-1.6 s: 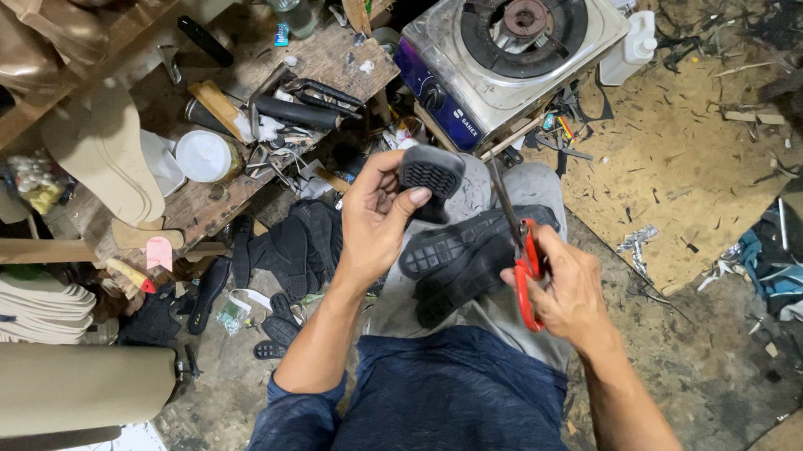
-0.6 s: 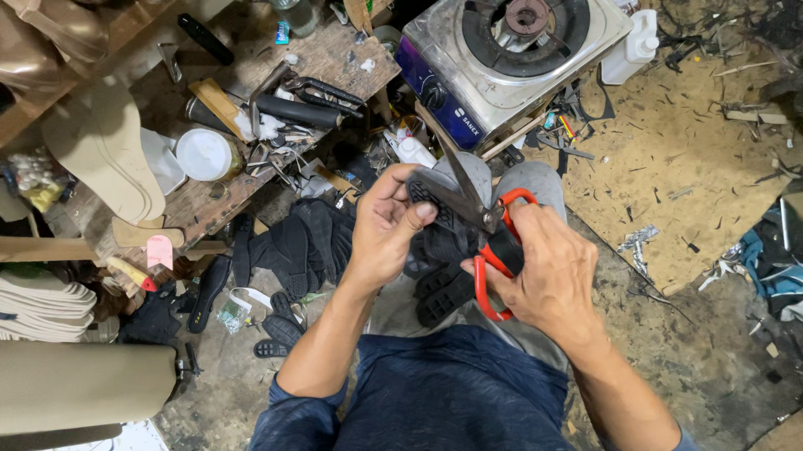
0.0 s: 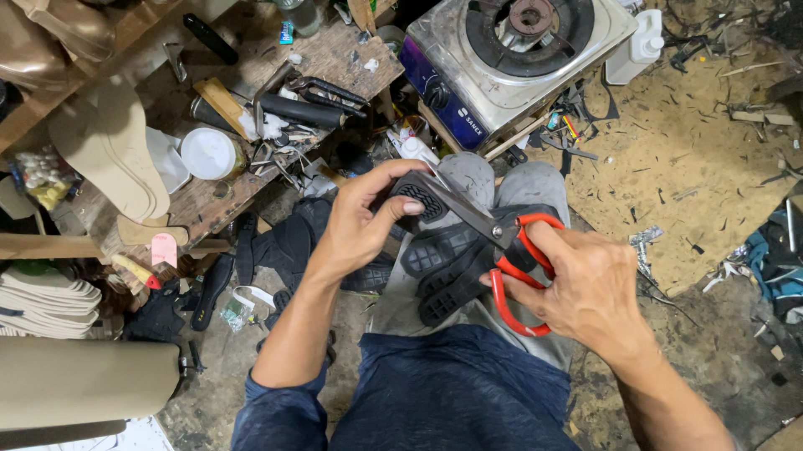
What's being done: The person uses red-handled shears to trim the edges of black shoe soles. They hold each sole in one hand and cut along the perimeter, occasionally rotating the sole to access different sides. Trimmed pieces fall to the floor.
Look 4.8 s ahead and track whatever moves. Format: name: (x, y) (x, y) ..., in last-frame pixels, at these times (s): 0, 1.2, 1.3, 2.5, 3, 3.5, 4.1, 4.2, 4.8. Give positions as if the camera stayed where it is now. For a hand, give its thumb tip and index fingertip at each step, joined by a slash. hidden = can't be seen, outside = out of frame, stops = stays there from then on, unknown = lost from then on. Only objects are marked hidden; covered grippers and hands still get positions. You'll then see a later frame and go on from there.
red-handled shears: (498, 234) (537, 234) (516, 240) (489, 232) (493, 240) (501, 253) (488, 255) (490, 255) (558, 231)
black shoe sole: (408, 203) (347, 100) (371, 134) (376, 128) (380, 128) (389, 157) (400, 159) (399, 159) (366, 206)
left hand: (417, 203)/(423, 171) (411, 177)/(397, 141) (407, 178)/(388, 136) (417, 186)/(378, 123) (420, 196)/(380, 120) (402, 177)/(387, 134) (427, 203)/(394, 137) (427, 202)/(394, 137) (367, 209)/(369, 186)
right hand: (494, 280)/(528, 241) (518, 254)/(534, 240) (497, 271)/(524, 240) (465, 281)/(514, 253) (479, 291)/(518, 253) (495, 281)/(522, 272) (479, 280)/(501, 264) (482, 280)/(500, 269) (552, 244)/(534, 251)

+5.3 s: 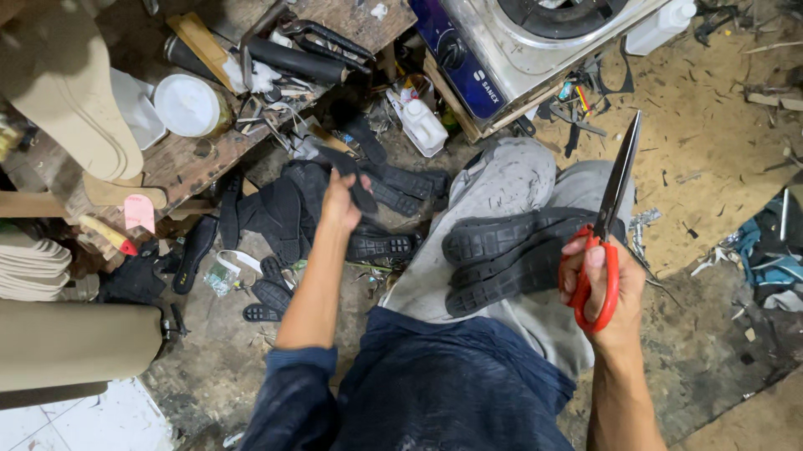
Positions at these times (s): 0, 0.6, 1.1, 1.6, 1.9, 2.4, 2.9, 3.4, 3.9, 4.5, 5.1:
red-handled shears: (601, 232) (598, 223) (619, 224) (542, 251) (519, 267) (518, 266) (521, 267) (527, 268) (528, 260) (531, 247) (524, 244)
black shoe sole: (521, 257) (527, 245) (528, 240) (464, 155) (434, 128) (458, 147) (480, 166) (496, 210) (494, 225) (502, 234) (494, 233)
left hand: (361, 152)/(351, 123) (521, 282)/(531, 237) (499, 249)/(502, 227) (457, 183)/(436, 130) (441, 164)/(409, 106) (455, 181)/(420, 116) (465, 194)/(437, 132) (469, 198)/(448, 147) (468, 204)/(447, 155) (469, 211)/(453, 159) (452, 193)/(431, 136)
right hand: (595, 246)/(569, 250) (596, 236)/(566, 243) (619, 239)/(585, 242) (526, 270)/(522, 258) (508, 299)/(529, 278) (503, 290)/(522, 279) (507, 289)/(527, 281) (519, 285)/(519, 264) (505, 275)/(525, 270) (525, 275)/(538, 258) (509, 272)/(537, 260)

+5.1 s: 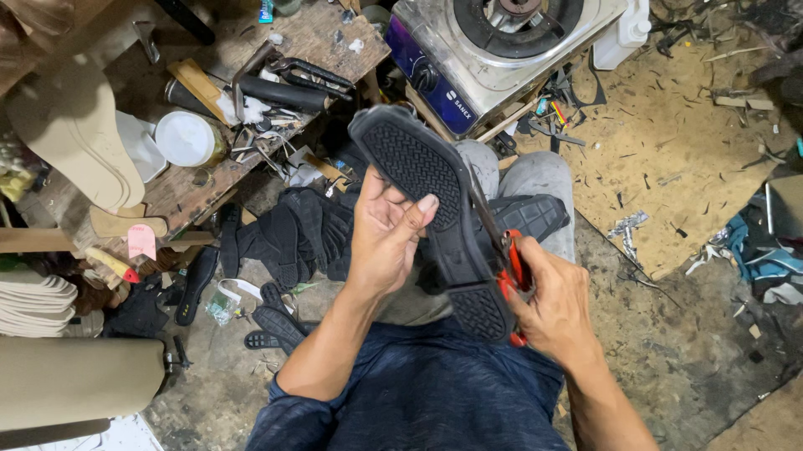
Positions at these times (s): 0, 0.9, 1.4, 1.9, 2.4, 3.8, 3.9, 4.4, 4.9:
red-handled shears: (504, 248) (501, 244) (503, 245) (503, 249) (503, 255) (511, 244) (513, 239) (510, 242) (553, 219)
black shoe sole: (439, 215) (434, 221) (427, 221) (422, 217) (428, 209) (427, 217) (424, 223) (399, 229) (380, 158)
left hand: (430, 202)/(406, 152) (429, 207)/(410, 154) (424, 206)/(412, 160) (420, 212)/(413, 162) (413, 200)/(414, 166) (414, 200)/(417, 174) (419, 203)/(423, 177) (412, 216)/(419, 193) (369, 135)/(356, 118)
right hand: (493, 276)/(519, 262) (481, 274)/(508, 236) (487, 277)/(511, 251) (488, 280)/(513, 261) (490, 283)/(515, 265) (493, 277)/(522, 252) (494, 275)/(529, 247) (515, 283)/(543, 249) (534, 240)/(554, 239)

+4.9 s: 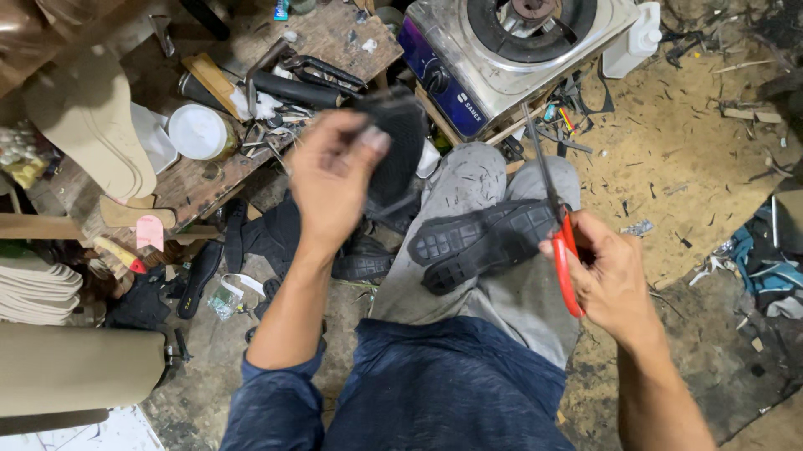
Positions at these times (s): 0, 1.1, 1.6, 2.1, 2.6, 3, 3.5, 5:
red-handled shears: (561, 223) (495, 228) (495, 245) (497, 252) (501, 250) (497, 247) (514, 245) (508, 252)
black shoe sole: (391, 157) (407, 183) (388, 156) (399, 163) (401, 166) (407, 166) (417, 171) (424, 177)
left hand: (381, 133)/(369, 116) (430, 189)/(409, 155) (427, 185)/(410, 143) (438, 197)/(418, 148) (420, 184)/(403, 142) (435, 198)/(410, 141) (417, 176)/(415, 131) (427, 182)/(402, 116)
right hand: (541, 243)/(561, 243) (462, 275)/(508, 223) (472, 289)/(514, 259) (479, 292)/(515, 263) (480, 290)/(515, 266) (477, 289)/(510, 262) (496, 278)/(520, 272) (493, 281)/(515, 254)

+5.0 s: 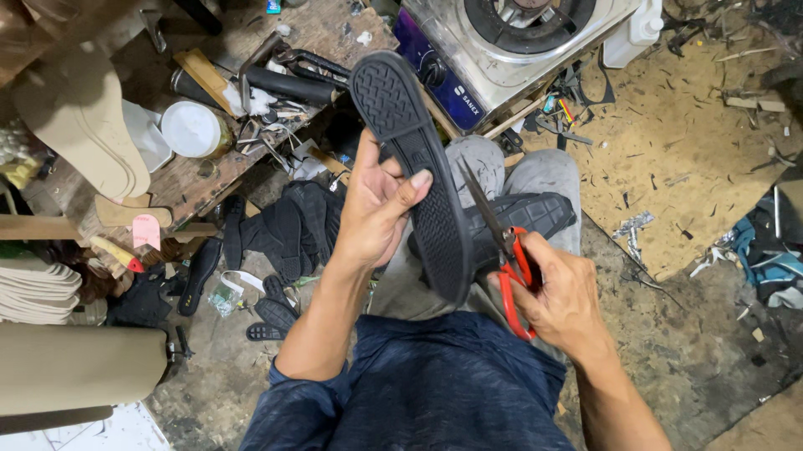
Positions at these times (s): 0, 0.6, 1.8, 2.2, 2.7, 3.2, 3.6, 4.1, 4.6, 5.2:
red-handled shears: (507, 247) (507, 237) (510, 234) (513, 240) (511, 236) (561, 220) (514, 229) (494, 220) (500, 237) (500, 234)
black shoe sole: (420, 173) (434, 181) (422, 189) (403, 191) (402, 199) (358, 70) (348, 117) (377, 135) (372, 111) (376, 110)
left hand: (424, 178)/(398, 110) (420, 173)/(422, 146) (417, 184)/(420, 155) (404, 186)/(415, 160) (401, 193)/(423, 168) (290, 122)/(253, 100) (404, 168)/(372, 124) (423, 180)/(384, 131) (415, 169)/(372, 99) (419, 176)/(375, 100)
right hand: (492, 277)/(514, 249) (491, 265)/(512, 231) (499, 270)/(532, 240) (514, 280)/(543, 250) (506, 275)/(541, 245) (543, 246)/(560, 240) (496, 262)/(525, 226) (471, 257)/(517, 214) (482, 265)/(515, 242) (485, 271)/(520, 243)

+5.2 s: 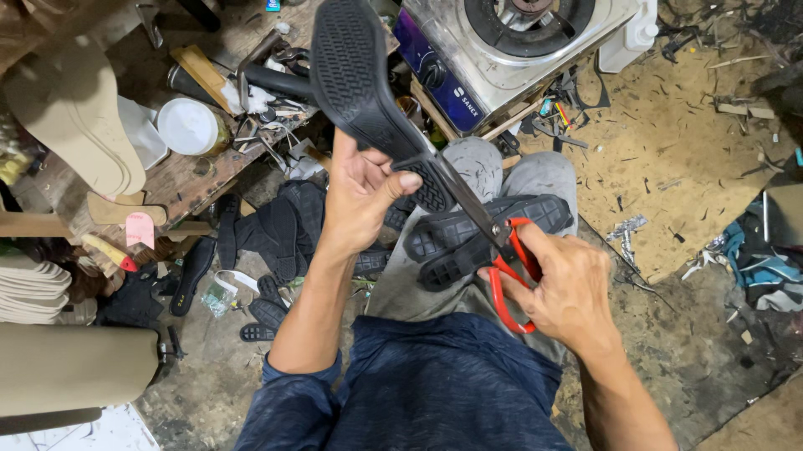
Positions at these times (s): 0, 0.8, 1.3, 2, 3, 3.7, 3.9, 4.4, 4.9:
red-handled shears: (498, 236) (544, 227) (578, 239) (577, 239) (507, 278) (509, 278) (511, 273) (519, 273) (519, 252)
black shoe sole: (376, 110) (392, 118) (359, 205) hidden hidden hidden hidden hidden hidden
black shoe sole: (481, 249) (481, 249) (481, 249) (501, 228) (411, 133) (419, 155) (434, 179) (448, 194) (461, 211)
left hand: (418, 176)/(376, 100) (409, 156)/(402, 116) (358, 165)/(338, 161) (484, 264)/(509, 224) (419, 173)/(392, 131) (434, 185)/(405, 140) (444, 199)/(418, 144) (452, 211)/(424, 146) (453, 206)/(443, 170)
right hand: (483, 272)/(518, 244) (529, 239)/(530, 247) (569, 251)/(556, 262) (570, 249)/(554, 259) (498, 304)/(517, 286) (499, 301)/(511, 286) (504, 289)/(513, 278) (501, 283)/(517, 278) (503, 275)/(512, 255)

